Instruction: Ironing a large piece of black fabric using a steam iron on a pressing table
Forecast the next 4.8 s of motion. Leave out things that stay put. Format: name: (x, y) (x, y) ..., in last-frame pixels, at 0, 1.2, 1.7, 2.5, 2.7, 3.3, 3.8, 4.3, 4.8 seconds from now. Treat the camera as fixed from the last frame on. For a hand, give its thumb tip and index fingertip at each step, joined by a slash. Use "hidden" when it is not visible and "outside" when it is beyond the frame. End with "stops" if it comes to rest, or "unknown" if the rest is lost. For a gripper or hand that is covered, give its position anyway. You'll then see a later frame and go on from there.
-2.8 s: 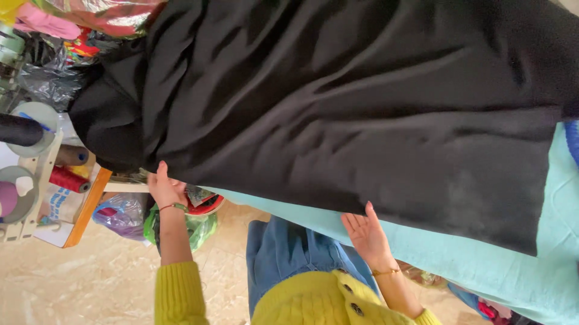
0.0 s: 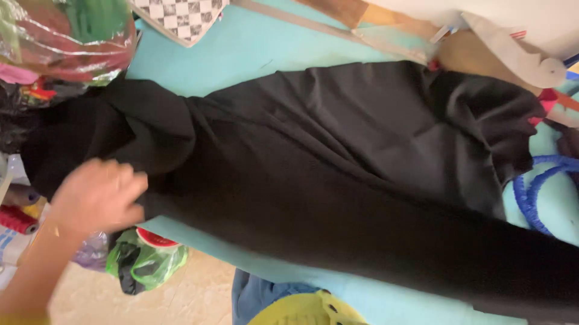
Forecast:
large black fabric: (303, 181) (332, 108) (320, 136) (318, 152) (317, 151) stops
steam iron with blue hose: outside outside outside outside outside outside outside (456, 248) (460, 221)
left hand: (135, 203)/(128, 194) (104, 139)/(113, 128) (120, 208)/(128, 199) (228, 224)/(227, 204) (237, 215)/(230, 191) (412, 299)/(419, 275) (414, 309)/(423, 289) stops

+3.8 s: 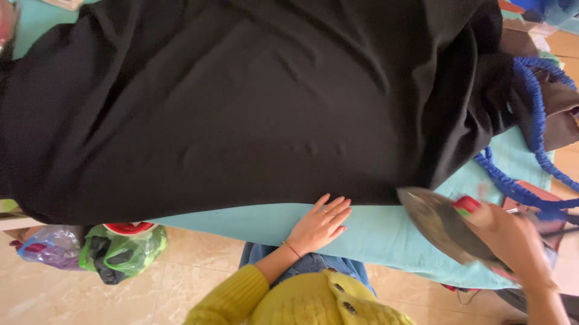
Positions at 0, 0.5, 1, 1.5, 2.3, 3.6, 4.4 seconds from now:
steam iron with blue hose: (457, 227) (359, 156) (358, 129) (365, 163) (365, 127) (368, 142) (301, 153)
left hand: (346, 228)/(352, 208) (347, 229)/(350, 211) (346, 227)/(349, 211) (346, 227)/(346, 218) (345, 226)/(347, 220) (322, 216)/(324, 204) (175, 170)/(159, 153)
right hand: (469, 225)/(485, 216) (342, 165)/(359, 137) (339, 120)/(369, 114) (348, 164)/(373, 154) (342, 116)/(372, 107) (347, 136)/(372, 121) (286, 140)/(314, 136)

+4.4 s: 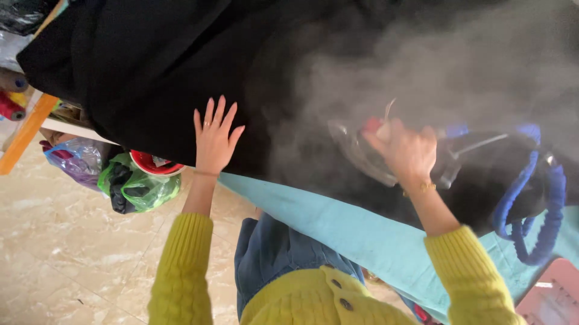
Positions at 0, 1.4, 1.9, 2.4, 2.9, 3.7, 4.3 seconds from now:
steam iron with blue hose: (385, 152) (302, 132) (366, 158) (370, 124) (365, 118) (251, 123) (284, 151)
left hand: (244, 125)/(236, 103) (183, 109)/(174, 87) (185, 110)/(175, 88) (182, 109)/(173, 89) (182, 108)/(173, 89) (167, 106)/(153, 89) (158, 110)/(149, 97)
right hand: (366, 135)/(396, 140) (284, 124)/(308, 121) (357, 153)/(383, 155) (357, 104)/(386, 112) (345, 109)/(377, 105) (223, 115)/(250, 107) (265, 155)/(288, 139)

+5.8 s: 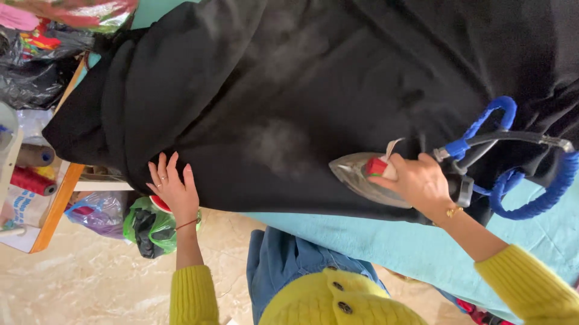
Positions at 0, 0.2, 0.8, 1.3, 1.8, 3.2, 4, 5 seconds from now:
steam iron with blue hose: (391, 181) (392, 152) (391, 163) (383, 113) (378, 141) (357, 179) (347, 148) (353, 143)
left hand: (188, 164)/(176, 154) (188, 167)/(176, 155) (186, 162)/(177, 152) (198, 157)/(178, 149) stops
right hand: (373, 180)/(397, 170) (370, 143)/(397, 130) (358, 162)/(384, 150) (358, 93)/(388, 90) (350, 138)/(375, 128) (331, 194)/(355, 175) (318, 145)/(342, 128) (325, 141)/(352, 132)

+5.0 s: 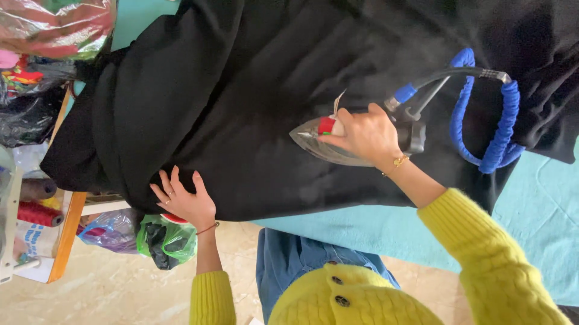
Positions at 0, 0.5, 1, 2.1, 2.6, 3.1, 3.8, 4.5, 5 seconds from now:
large black fabric: (312, 99) (312, 99) (312, 99) (312, 99) (324, 97) (326, 96) (322, 111) (320, 111) (325, 111)
steam iron with blue hose: (348, 140) (374, 174) (382, 124) (411, 187) outside outside stops
left hand: (195, 172)/(174, 167) (195, 169)/(174, 165) (195, 169)/(175, 165) (197, 178)/(176, 175) (194, 196)/(185, 207) (185, 208)/(187, 202) (185, 226)/(190, 216) (296, 157)/(296, 138) (272, 130)/(252, 115)
right hand: (320, 140)/(347, 127) (349, 177)/(376, 165) (358, 118)/(385, 105) (405, 174)/(405, 166) outside outside (545, 212)/(551, 209) (438, 146)/(451, 134) (536, 210)/(567, 203)

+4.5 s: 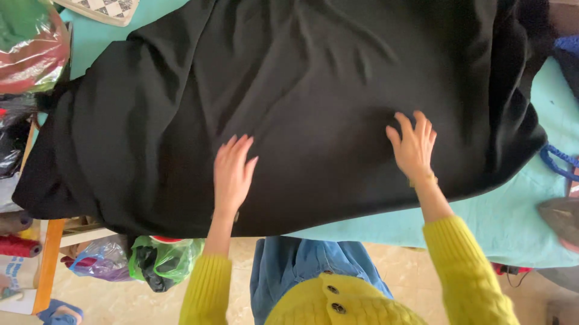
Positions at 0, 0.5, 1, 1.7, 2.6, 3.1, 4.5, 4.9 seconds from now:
steam iron with blue hose: (563, 219) (563, 219) outside (468, 174) (425, 127) (435, 150) (390, 170) (351, 175)
left hand: (252, 158)/(248, 140) (227, 136)/(206, 124) (428, 237)/(432, 205) (436, 253)/(443, 220) (416, 246)/(438, 218) (414, 244)/(436, 220) (418, 234)/(438, 220) (420, 235)/(438, 221)
right hand: (391, 130)/(402, 117) (497, 180)/(524, 169) outside (467, 166)/(475, 158) (394, 120)/(422, 110) (407, 152)/(430, 136) (362, 174)/(383, 155) (323, 181)/(339, 160)

